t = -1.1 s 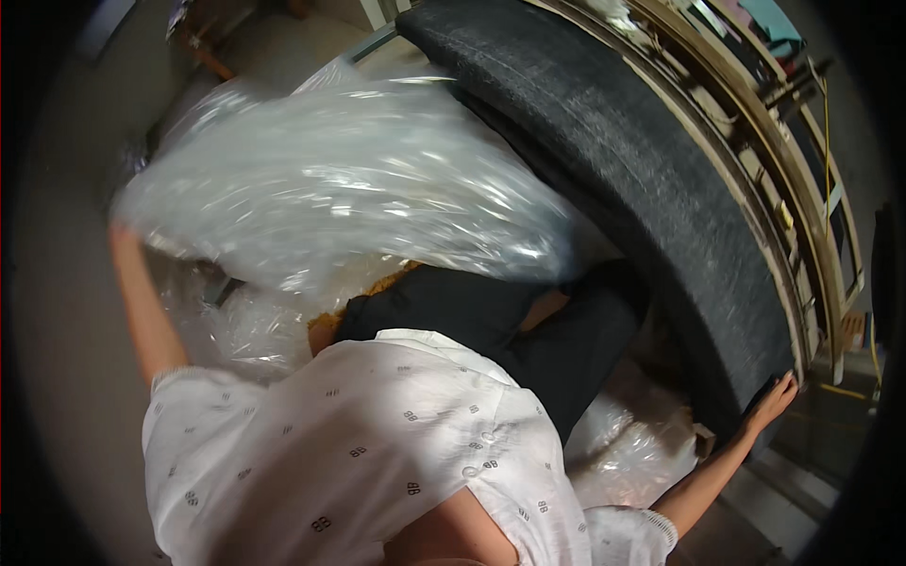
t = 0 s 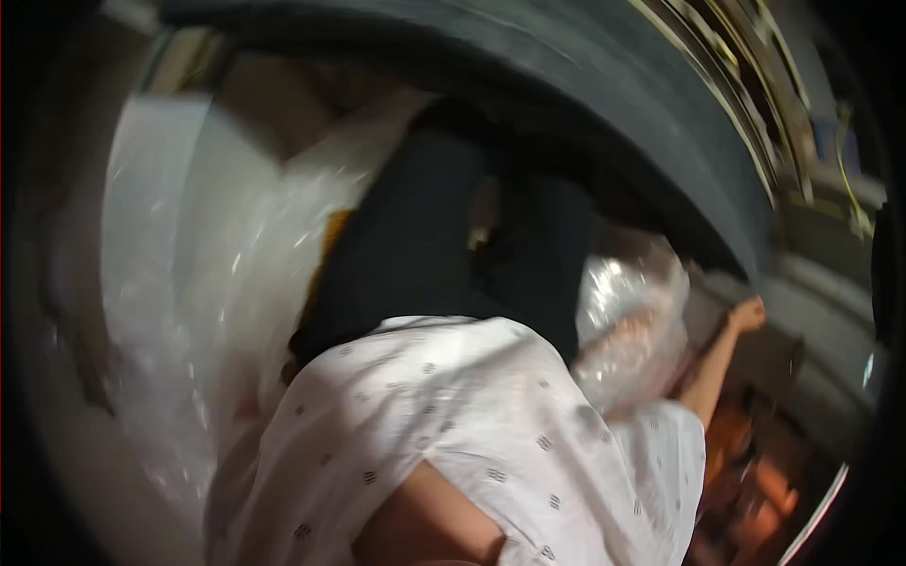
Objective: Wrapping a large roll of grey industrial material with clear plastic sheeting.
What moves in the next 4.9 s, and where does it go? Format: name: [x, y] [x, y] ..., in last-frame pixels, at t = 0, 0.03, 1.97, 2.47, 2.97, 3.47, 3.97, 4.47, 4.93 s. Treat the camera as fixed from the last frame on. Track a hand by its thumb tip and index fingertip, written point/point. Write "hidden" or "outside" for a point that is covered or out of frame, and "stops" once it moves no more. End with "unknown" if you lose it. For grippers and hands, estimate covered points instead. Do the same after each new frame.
clear plastic sheet: hidden hidden [730, 315] [615, 190] [518, 130] [512, 99] [504, 92] [488, 96] [432, 63]
left hand: [308, 288]/[296, 275] [313, 294]/[301, 280] [665, 304]/[669, 277] unknown
right hand: [757, 294]/[754, 297] [753, 304]/[751, 309] [794, 267]/[801, 260] [731, 189]/[746, 184] [745, 228]/[745, 228] [750, 190]/[756, 192] [757, 221]/[757, 212] [732, 165]/[739, 149] [737, 162]/[743, 149]

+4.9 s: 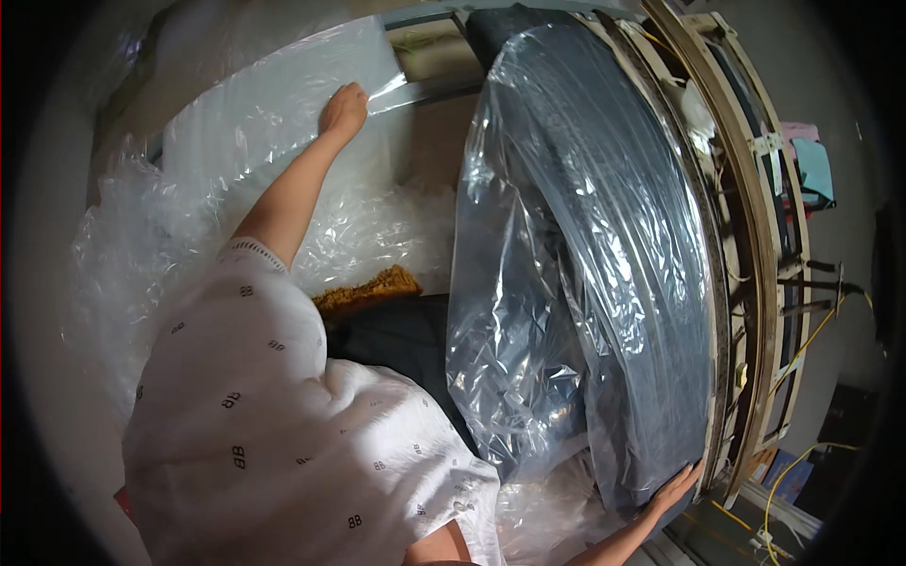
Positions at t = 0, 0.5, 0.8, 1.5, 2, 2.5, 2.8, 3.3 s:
clear plastic sheet: [276, 113] [276, 109] [276, 109] [227, 155] [219, 158] [501, 214] [613, 496] outside
left hand: [370, 96]/[355, 93] [362, 95]/[355, 101] [370, 100]/[362, 104] [382, 289]/[389, 277] [310, 174]/[326, 157] outside/[512, 565] [660, 412]/[690, 395] [658, 501]/[650, 488]
right hand: [692, 466]/[704, 460] [758, 394]/[767, 378] [739, 305]/[747, 276] [389, 141]/[402, 142] [374, 291]/[362, 260] [730, 369]/[718, 358] outside outside

